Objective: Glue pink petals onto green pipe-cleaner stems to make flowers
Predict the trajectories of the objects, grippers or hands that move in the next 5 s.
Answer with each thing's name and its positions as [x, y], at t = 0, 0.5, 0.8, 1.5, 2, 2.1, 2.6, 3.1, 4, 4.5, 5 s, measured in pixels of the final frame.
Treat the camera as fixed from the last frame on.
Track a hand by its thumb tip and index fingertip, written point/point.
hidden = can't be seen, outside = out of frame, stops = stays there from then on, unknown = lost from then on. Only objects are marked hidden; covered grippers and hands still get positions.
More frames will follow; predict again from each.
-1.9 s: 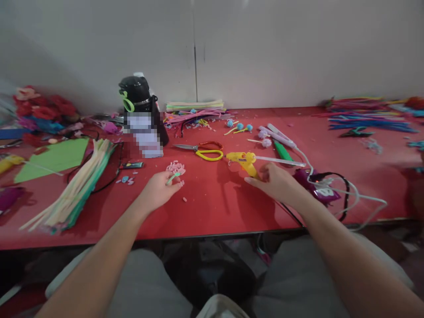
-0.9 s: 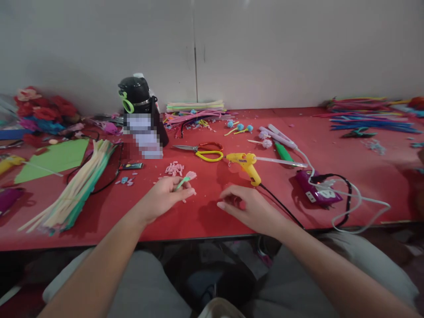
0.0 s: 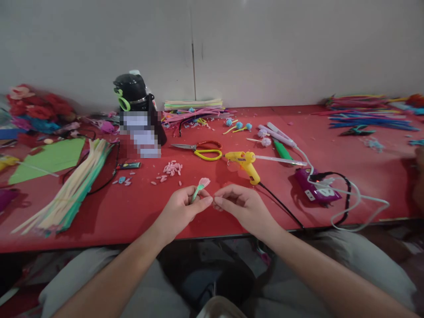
pink flower bud on green stem: [201, 186] [206, 191] [208, 193] [209, 194] [211, 191] [212, 192] [214, 193] [214, 195] [216, 199] stops
left hand: [213, 197]/[208, 202] [217, 201]/[211, 208] [216, 199]/[209, 209] [219, 202]/[206, 214] [208, 192]/[208, 208] [210, 192]/[205, 208] [212, 193]/[208, 209] [212, 195]/[210, 211] [216, 202]/[212, 215] [213, 199]/[209, 215] [214, 203]/[212, 218]
right hand: [215, 200]/[215, 200] [214, 201]/[212, 201] [216, 202]/[216, 206] [216, 203]/[219, 209] [226, 192]/[225, 197] [225, 195]/[224, 198] [222, 196]/[222, 200] [225, 192]/[228, 198] [219, 199]/[223, 198] [223, 201]/[217, 190] [220, 201]/[217, 199]

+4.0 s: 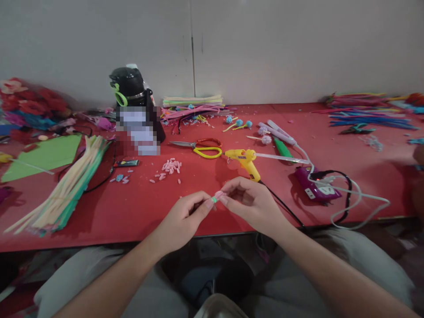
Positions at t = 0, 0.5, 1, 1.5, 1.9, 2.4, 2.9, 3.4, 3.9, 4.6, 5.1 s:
yellow hot glue gun: [244, 157] [244, 157] [244, 157] [244, 157] [244, 157] [233, 182] [227, 184] [227, 185] [227, 184] [230, 182] [248, 157]
pink flower bud on green stem: [216, 198] [214, 198] [215, 200] [206, 193] [200, 191] [190, 186] [191, 186] [192, 187] [192, 186] [190, 186] [177, 180]
left hand: [216, 200]/[212, 214] [213, 198]/[209, 213] [214, 202]/[212, 216] [207, 196]/[204, 203] [197, 194]/[197, 201] [185, 190]/[182, 198] [186, 191]/[183, 199] [187, 191]/[183, 201] [187, 191]/[184, 201] [188, 189]/[183, 202] [177, 187]/[176, 184]
right hand: [219, 197]/[223, 196] [223, 200]/[217, 189] [220, 199]/[217, 198] [234, 185]/[254, 200] [238, 172]/[252, 171] [229, 193]/[225, 193] [224, 195]/[225, 201] [224, 196]/[219, 195] [224, 195]/[218, 194] [226, 192]/[217, 190] [242, 169]/[251, 172]

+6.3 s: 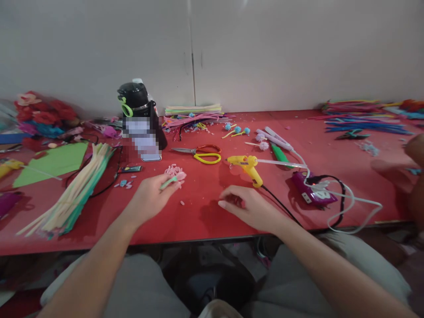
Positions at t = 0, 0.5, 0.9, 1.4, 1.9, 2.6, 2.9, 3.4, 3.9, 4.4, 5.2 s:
pink flower bud on green stem: [176, 178] [207, 208] [207, 214] [207, 201] [208, 199] [209, 201] [210, 200] [212, 204] [212, 205] [211, 205] [204, 194]
small pink petal: hidden hidden hidden [223, 189] [214, 200] hidden hidden hidden hidden hidden hidden
left hand: [180, 182]/[177, 187] [204, 209]/[206, 211] [208, 217]/[211, 220] [200, 204]/[197, 216] [201, 205]/[200, 213] [201, 206]/[201, 213] [202, 204]/[206, 208] [202, 208]/[202, 215] [204, 209]/[202, 219] [206, 206]/[201, 220] [200, 197]/[201, 203]
right hand: [220, 201]/[223, 204] [210, 208]/[212, 212] [213, 216]/[216, 217] [227, 188]/[229, 193] [216, 198]/[218, 203] [213, 199]/[220, 206] [220, 198]/[221, 195] [217, 206]/[214, 203] [217, 207]/[215, 208] [216, 203]/[213, 203] [247, 179]/[266, 182]

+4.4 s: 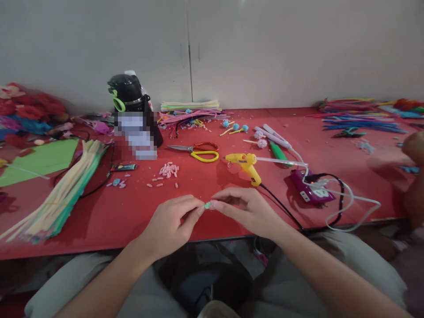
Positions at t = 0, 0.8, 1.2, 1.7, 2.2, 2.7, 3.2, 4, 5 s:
yellow hot glue gun: [244, 161] [244, 161] [240, 163] [235, 186] [237, 187] [233, 191] [234, 191] [235, 190] [241, 167]
pink flower bud on green stem: [209, 206] [201, 194] [196, 190] [192, 188] [192, 187] [193, 187] [193, 188] [191, 188] [153, 174]
left hand: [203, 207]/[198, 221] [197, 197]/[198, 204] [191, 193]/[188, 202] [187, 190]/[184, 200] [184, 191]/[188, 192] [186, 191]/[185, 196] [186, 190]/[183, 200] [184, 191]/[181, 201] [153, 186]/[150, 187]
right hand: [214, 204]/[211, 203] [245, 178]/[265, 181] [232, 173]/[234, 176] [226, 196]/[224, 198] [228, 196]/[221, 192] [225, 201]/[217, 198] [225, 200]/[215, 195] [227, 199]/[219, 197] [246, 200]/[269, 205]

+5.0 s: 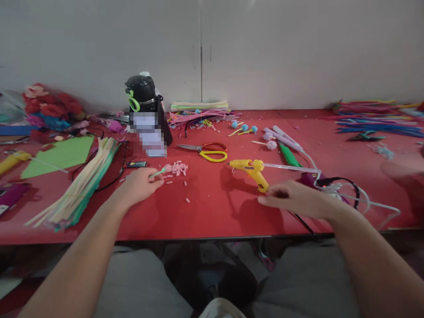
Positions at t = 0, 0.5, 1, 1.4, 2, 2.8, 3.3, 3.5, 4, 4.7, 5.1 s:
pink flower bud on green stem: [164, 170] [178, 170] [209, 191] [214, 200] [217, 203] [217, 199] [216, 197] [217, 197] [217, 198] [219, 200] [220, 202]
left hand: [163, 182]/[160, 184] [182, 180]/[177, 184] [220, 201]/[217, 208] [219, 207]/[211, 216] [219, 208]/[209, 217] [215, 199]/[213, 209] [211, 198]/[204, 213] [211, 201]/[209, 212] [212, 201]/[208, 212] [213, 202]/[204, 217] [214, 203]/[207, 218]
right hand: [255, 200]/[278, 206] [224, 221]/[235, 228] [221, 207]/[216, 214] [218, 214]/[227, 223] [221, 209]/[223, 214] [232, 195]/[236, 200] [230, 196]/[233, 201] [227, 196]/[228, 202] [224, 196]/[226, 203] [225, 197]/[230, 205] [224, 201]/[221, 197]

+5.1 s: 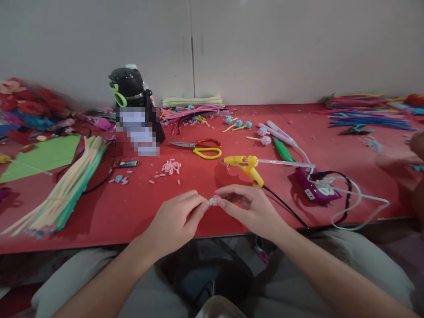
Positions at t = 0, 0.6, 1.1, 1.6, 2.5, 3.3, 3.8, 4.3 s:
yellow hot glue gun: [245, 163] [245, 163] [245, 163] [245, 163] [230, 180] [226, 186] [227, 185] [236, 169]
pink flower bud on green stem: [213, 201] [212, 201] [212, 205] [209, 200] [190, 189] [189, 189] [189, 189] [181, 182]
left hand: [207, 203]/[200, 218] [206, 203]/[198, 218] [208, 204]/[200, 221] [204, 200]/[198, 216] [183, 193]/[182, 202] [183, 193]/[180, 203] [183, 193]/[176, 206] [176, 185]/[171, 196]
right hand: [217, 200]/[215, 196] [219, 201]/[213, 196] [217, 206]/[214, 202] [227, 198]/[226, 199] [226, 190]/[224, 193] [223, 196]/[233, 207] [224, 195]/[230, 203] [233, 177]/[237, 181]

